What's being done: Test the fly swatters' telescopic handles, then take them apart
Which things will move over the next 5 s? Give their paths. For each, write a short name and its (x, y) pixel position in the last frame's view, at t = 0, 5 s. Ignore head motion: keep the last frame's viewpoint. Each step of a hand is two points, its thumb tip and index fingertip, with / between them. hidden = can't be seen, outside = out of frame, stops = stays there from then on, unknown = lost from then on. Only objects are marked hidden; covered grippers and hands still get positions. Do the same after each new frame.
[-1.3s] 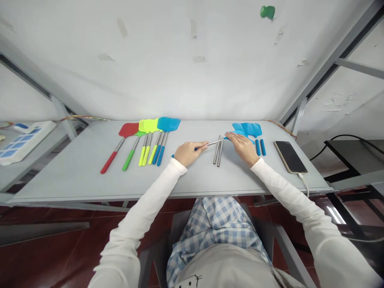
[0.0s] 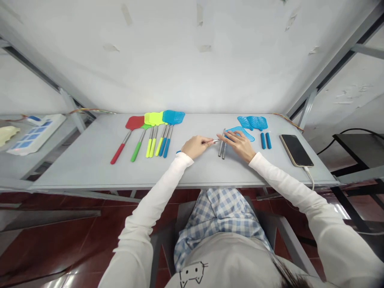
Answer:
blue fly swatter: (217, 141) (186, 131)

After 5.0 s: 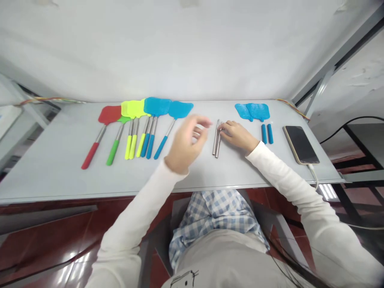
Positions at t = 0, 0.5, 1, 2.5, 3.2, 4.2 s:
metal telescopic rod: (215, 139) (211, 126) (216, 125) (204, 118) (202, 116) (196, 108)
blue handle grip: (264, 134) (261, 133) (259, 132) (231, 119) (232, 115) (193, 132)
right hand: (222, 132)/(219, 129) (254, 124)/(256, 123) (255, 126)/(261, 123) (234, 121)/(233, 119) (235, 116)/(232, 114) (235, 120)/(239, 115)

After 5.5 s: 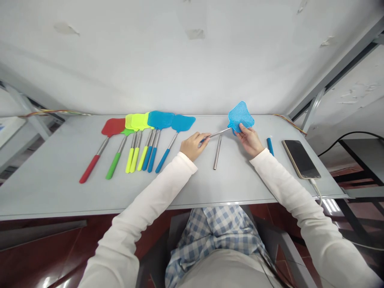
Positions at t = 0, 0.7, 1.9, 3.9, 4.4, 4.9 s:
blue fly swatter head: (241, 117) (242, 116) (220, 110) (186, 121) stops
metal telescopic rod: (218, 133) (218, 131) (202, 130) (178, 139) stops
metal telescopic rod: (217, 152) (217, 152) (217, 152) (230, 148) (224, 144) (228, 142)
blue handle grip: (202, 142) (201, 141) (189, 143) (169, 159) stops
left hand: (209, 139)/(209, 135) (207, 138)/(208, 134) (194, 140)/(195, 133) unknown
right hand: (240, 124)/(242, 124) (240, 125)/(241, 124) (233, 129)/(229, 132) (227, 147)/(224, 139) (230, 146)/(224, 140) (227, 141)/(230, 130)

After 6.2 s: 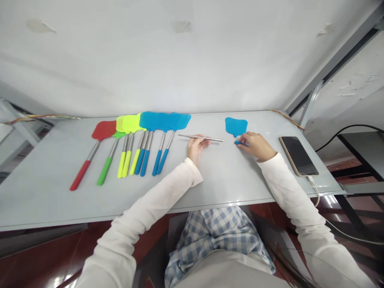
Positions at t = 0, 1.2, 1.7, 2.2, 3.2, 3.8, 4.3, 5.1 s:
blue fly swatter head: (236, 126) (236, 126) (232, 126) (233, 119) (237, 116) (236, 118) (228, 121) (187, 125)
metal telescopic rod: (202, 138) (201, 134) (207, 122) (213, 135) (214, 133) (212, 135) (207, 139) (181, 140)
blue handle grip: (241, 143) (221, 143) (194, 139) (198, 143) (198, 144) hidden hidden (178, 153)
left hand: (204, 137)/(202, 136) (216, 139)/(215, 138) (204, 133)/(206, 132) (206, 140)/(206, 135) (205, 140)/(206, 136) (205, 141)/(207, 137) (201, 143)/(203, 140) (183, 154)/(186, 142)
right hand: (237, 145)/(238, 142) (225, 138)/(222, 136) (226, 133)/(234, 125) (243, 119)/(242, 124) (230, 127)/(233, 124) (225, 130)/(229, 128) (220, 133)/(222, 132) (216, 138)/(216, 139)

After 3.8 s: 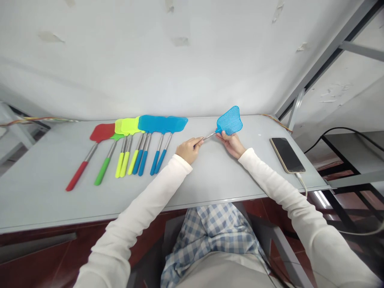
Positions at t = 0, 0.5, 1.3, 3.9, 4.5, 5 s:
blue fly swatter: (162, 138) (162, 138) (162, 138) (162, 138) (154, 132) (155, 138)
blue fly swatter head: (177, 124) (177, 124) (177, 124) (177, 124) (161, 127) (170, 123)
blue fly swatter head: (230, 121) (223, 124) (185, 127) (175, 124) (175, 124) (180, 123)
metal telescopic rod: (208, 137) (204, 140) (179, 141) (168, 140) (168, 140) (172, 138)
blue handle grip: hidden hidden (176, 153) (163, 160) hidden hidden
left hand: (202, 142)/(203, 139) (198, 145)/(200, 142) (181, 155)/(183, 144) unknown
right hand: (220, 131)/(224, 130) (215, 135)/(217, 134) (212, 139)/(212, 140) (216, 144)/(211, 145) stops

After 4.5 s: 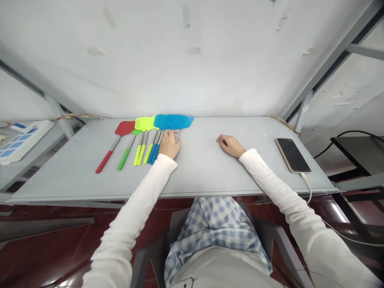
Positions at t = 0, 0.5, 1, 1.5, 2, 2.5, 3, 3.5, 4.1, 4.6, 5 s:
blue fly swatter head: (185, 122) (190, 121) (239, 127) (238, 131) (236, 129) (236, 127) (242, 121) (252, 131) (257, 133) (255, 133) (254, 129)
metal telescopic rod: (179, 134) (182, 134) (209, 131) (208, 137) (208, 137) (207, 136) (201, 133) (210, 137) (212, 139) stops
blue handle grip: hidden hidden (183, 132) (182, 137) (182, 140) (180, 140) (164, 139) (174, 140) (179, 143) (177, 146) (176, 146)
left hand: (177, 138)/(176, 133) (180, 139)/(180, 135) (208, 136)/(211, 132) (215, 139)/(212, 138) (214, 139)/(211, 137) (213, 138)/(210, 135) (198, 135)/(195, 134) (206, 140)/(204, 137) (210, 142)/(211, 138) (211, 144)/(210, 142) (210, 143)/(208, 141)
right hand: (221, 142)/(217, 142) (221, 141)/(217, 142) (223, 137)/(218, 132) (221, 140)/(219, 138) (222, 138)/(220, 136) (222, 136)/(220, 134) (230, 131)/(226, 129) (219, 138)/(218, 137) (216, 141)/(216, 140) (215, 142)/(215, 141) (221, 138)/(217, 140)

